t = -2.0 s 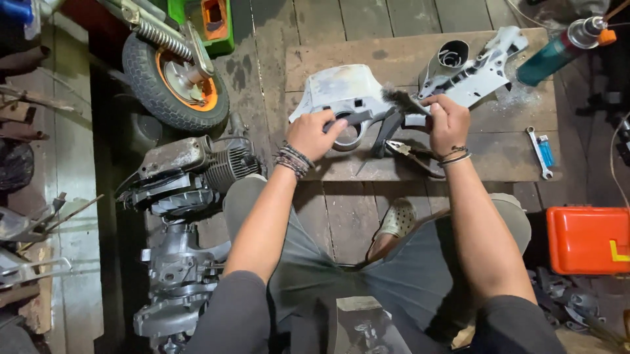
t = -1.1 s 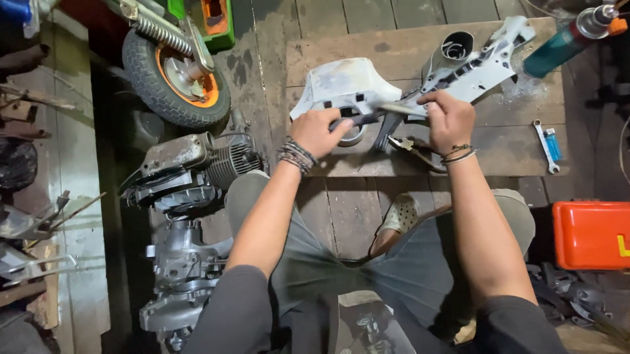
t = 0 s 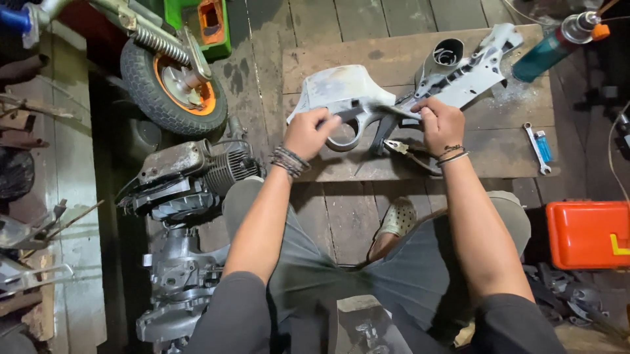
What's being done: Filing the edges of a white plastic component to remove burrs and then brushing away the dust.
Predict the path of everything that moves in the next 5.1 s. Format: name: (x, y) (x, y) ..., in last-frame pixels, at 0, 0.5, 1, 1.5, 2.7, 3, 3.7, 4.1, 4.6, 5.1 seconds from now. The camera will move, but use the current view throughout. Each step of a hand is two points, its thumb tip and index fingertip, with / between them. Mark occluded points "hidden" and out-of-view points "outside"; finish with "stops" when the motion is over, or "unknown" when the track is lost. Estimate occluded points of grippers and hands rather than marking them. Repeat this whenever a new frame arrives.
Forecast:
flat dark metal file: (344, 116) (351, 121) (346, 117) (342, 112) (357, 124) (351, 120) (350, 119) (353, 125) (349, 122) (350, 115)
right hand: (423, 112)/(411, 110) (428, 111)/(415, 108) (428, 109)/(418, 105) (427, 110)/(419, 106) (411, 113)/(400, 113) (436, 108)/(422, 107) (431, 105)/(421, 106) stops

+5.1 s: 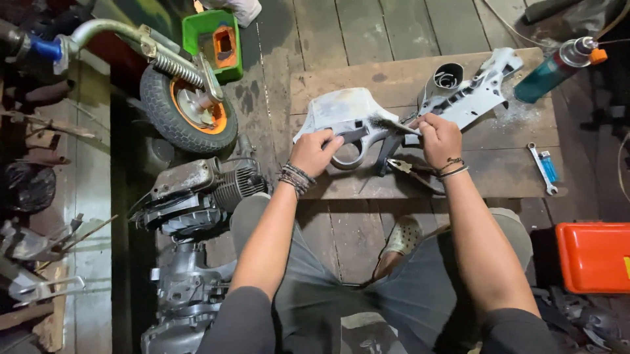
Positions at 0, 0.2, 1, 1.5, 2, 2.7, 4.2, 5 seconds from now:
flat dark metal file: (348, 137) (358, 148) (354, 146) (350, 138) (339, 126) (359, 140) (368, 141) (370, 142)
wire brush with red handle: (404, 128) (389, 141) (403, 126) (403, 127) (411, 107) (353, 100) (378, 120) (389, 110)
left hand: (342, 139)/(331, 151) (348, 148)/(336, 158) (346, 144)/(334, 159) (342, 140)/(328, 153) (334, 135)/(326, 142) (349, 147)/(346, 144) (359, 152)/(354, 151) (358, 151)/(356, 146)
right hand: (423, 126)/(411, 127) (407, 135)/(396, 135) (424, 127)/(412, 128) (423, 128)/(413, 130) (429, 112)/(419, 135) (375, 134)/(362, 103) (397, 154)/(387, 124) (403, 144)/(397, 115)

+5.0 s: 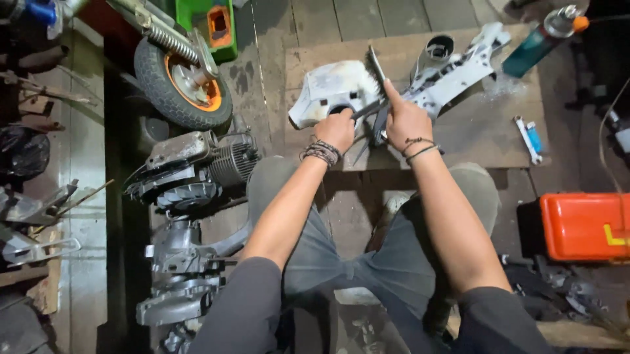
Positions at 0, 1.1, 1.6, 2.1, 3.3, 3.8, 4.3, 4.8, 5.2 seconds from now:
flat dark metal file: (362, 112) (355, 116) (332, 107) (350, 115) (320, 87) (321, 83) (320, 86) (328, 85) (328, 90)
wire brush with red handle: (379, 76) (374, 81) (370, 95) (361, 90) (419, 85) (416, 86) (416, 89) (389, 140) (389, 140)
white plastic cover with round opening: (339, 93) (339, 92) (339, 94) (336, 90) (347, 83) stops
left hand: (350, 121)/(348, 117) (345, 124)/(340, 124) (325, 116)/(322, 121) (341, 124)/(336, 126) (321, 100)/(321, 99) (325, 98)/(327, 96) (325, 99)/(328, 99) (333, 102)/(337, 98) (336, 104)/(335, 102)
right hand: (393, 110)/(387, 81) (392, 117)/(384, 89) (389, 130)/(379, 101) (384, 124)/(371, 98) (419, 112)/(425, 99) (405, 117)/(417, 111) (400, 115)/(410, 111) (339, 117)/(341, 91) (340, 113)/(345, 84)

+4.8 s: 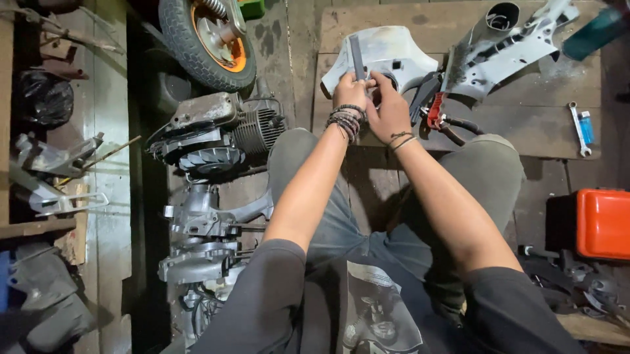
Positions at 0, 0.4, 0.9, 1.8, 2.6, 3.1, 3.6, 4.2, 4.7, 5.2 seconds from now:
flat dark metal file: (357, 62) (356, 68) (391, 94) (379, 83) (381, 81) (378, 79) (388, 76) (388, 75) (381, 77) (379, 78)
white plastic cover with round opening: (380, 61) (376, 63) (362, 89) (357, 75) stops
left hand: (360, 82)/(365, 78) (363, 84)/(361, 82) (343, 100)/(338, 82) (341, 91)/(342, 73) (337, 92)/(336, 73) (339, 91)/(337, 72) (338, 92)/(336, 72) (337, 93)/(335, 73) (338, 93)/(336, 72) (344, 87)/(335, 73)
right hand: (367, 99)/(373, 71) (369, 95)/(378, 64) (410, 101)/(397, 89) (401, 85)/(385, 81) (408, 82)/(393, 80) (402, 82)/(386, 76) (410, 79)/(398, 73) (410, 77)/(396, 73) (401, 81)/(387, 74) (400, 81)/(388, 74)

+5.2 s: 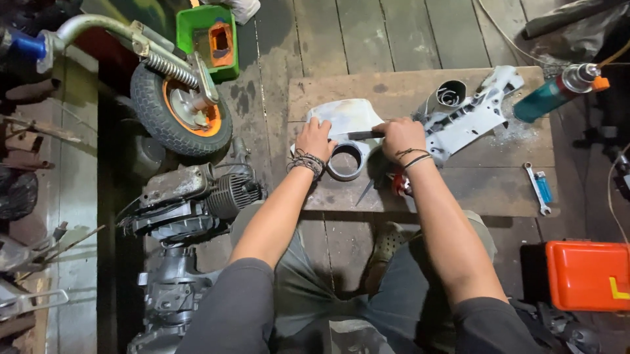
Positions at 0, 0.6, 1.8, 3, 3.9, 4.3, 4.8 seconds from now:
flat dark metal file: (369, 135) (366, 135) (368, 135) (364, 136) (360, 141) (369, 138) (357, 139)
right hand: (389, 138)/(377, 130) (387, 136)/(374, 130) (389, 135)/(377, 131) (383, 134)/(373, 133) (378, 139)/(369, 141) (385, 134)/(377, 136) (375, 140)/(365, 138)

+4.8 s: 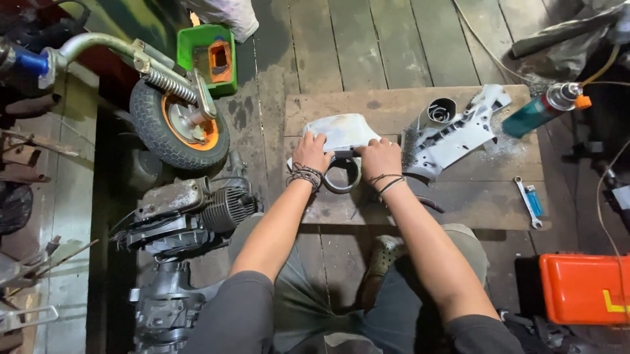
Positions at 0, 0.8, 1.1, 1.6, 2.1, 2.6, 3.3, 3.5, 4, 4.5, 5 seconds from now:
flat dark metal file: (350, 153) (360, 150) (357, 151) (358, 151) (358, 149) (362, 148) (365, 148) (356, 151) (363, 146) (361, 149) (354, 150)
right hand: (367, 155)/(359, 153) (375, 150)/(367, 148) (371, 152)/(364, 148) (373, 151)/(364, 149) (373, 149)/(365, 146) (377, 147)/(368, 147) (381, 149)/(371, 145) (371, 153)/(361, 149) (379, 153)/(371, 144) (378, 151)/(367, 147) (371, 150)/(359, 149)

